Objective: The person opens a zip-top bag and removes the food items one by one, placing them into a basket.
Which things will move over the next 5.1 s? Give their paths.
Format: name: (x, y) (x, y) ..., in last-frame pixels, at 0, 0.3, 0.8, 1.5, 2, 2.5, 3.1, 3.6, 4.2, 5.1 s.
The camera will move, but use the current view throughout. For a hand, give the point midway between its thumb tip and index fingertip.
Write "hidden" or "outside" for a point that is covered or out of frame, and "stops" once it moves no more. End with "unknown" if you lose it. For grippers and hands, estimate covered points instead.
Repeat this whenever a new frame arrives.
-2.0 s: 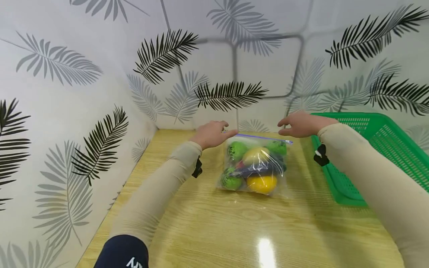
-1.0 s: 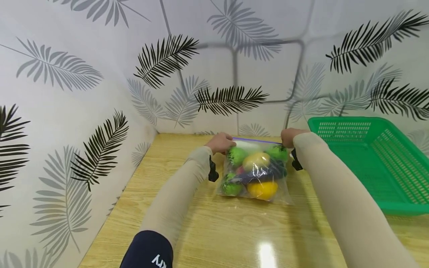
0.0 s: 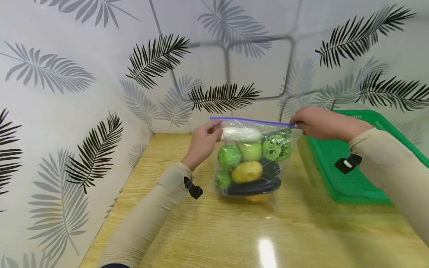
white radish with green leaves: (242, 135) (242, 131) (238, 135) (231, 143) (237, 146) stops
left hand: (223, 126) (220, 124) (215, 128) (213, 120) (273, 126) (291, 128) (270, 127) (244, 125) (216, 122) (211, 122)

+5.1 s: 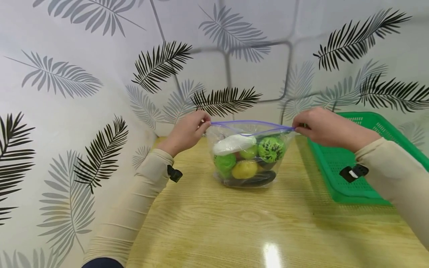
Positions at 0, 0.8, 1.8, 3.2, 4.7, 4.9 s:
white radish with green leaves: (235, 144) (235, 144) (229, 146) (293, 82) (362, 161) (362, 161)
left hand: (212, 124) (213, 124) (217, 130) (228, 149) stops
right hand: (288, 132) (250, 131) (239, 141) (298, 91) unknown

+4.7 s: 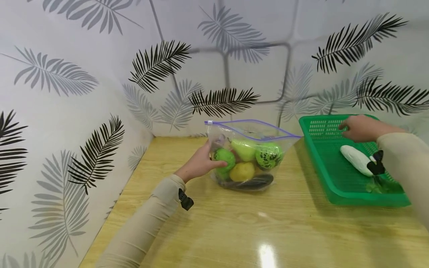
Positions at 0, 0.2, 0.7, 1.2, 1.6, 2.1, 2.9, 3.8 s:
green cabbage with dark speckles: (269, 156) (269, 156) (269, 156) (269, 156) (267, 161) (263, 150) (278, 116) (346, 163)

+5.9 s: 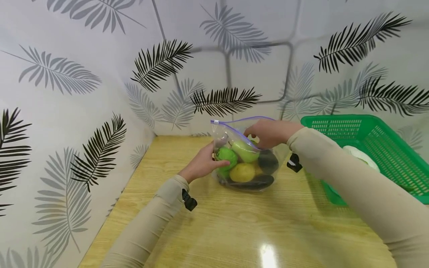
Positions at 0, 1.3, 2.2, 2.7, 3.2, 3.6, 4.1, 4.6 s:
yellow-green pear: (246, 150) (260, 130) (336, 146) (351, 183) (347, 186) stops
right hand: (248, 141) (259, 130) (329, 143) (339, 178) (321, 160) (266, 136) (246, 137) (234, 150)

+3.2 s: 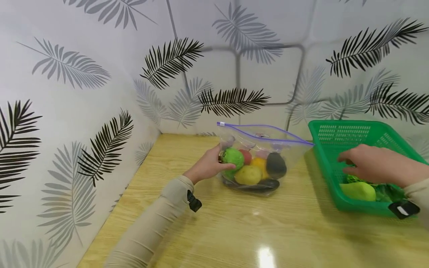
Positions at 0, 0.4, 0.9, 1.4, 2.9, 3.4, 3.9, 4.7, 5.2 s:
green cabbage with dark speckles: (233, 159) (233, 159) (233, 159) (232, 159) (252, 146) (291, 132) (339, 144) (343, 175) (343, 175)
right hand: (329, 165) (276, 138) (254, 139) (241, 151) (253, 144) (290, 132) (331, 142) (328, 161) (294, 133)

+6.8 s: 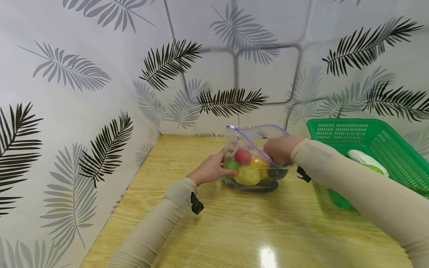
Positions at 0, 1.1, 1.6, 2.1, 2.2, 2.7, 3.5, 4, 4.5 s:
dark avocado: (277, 169) (336, 135) (346, 152) (356, 169) stops
right hand: (275, 157) (331, 132) unknown

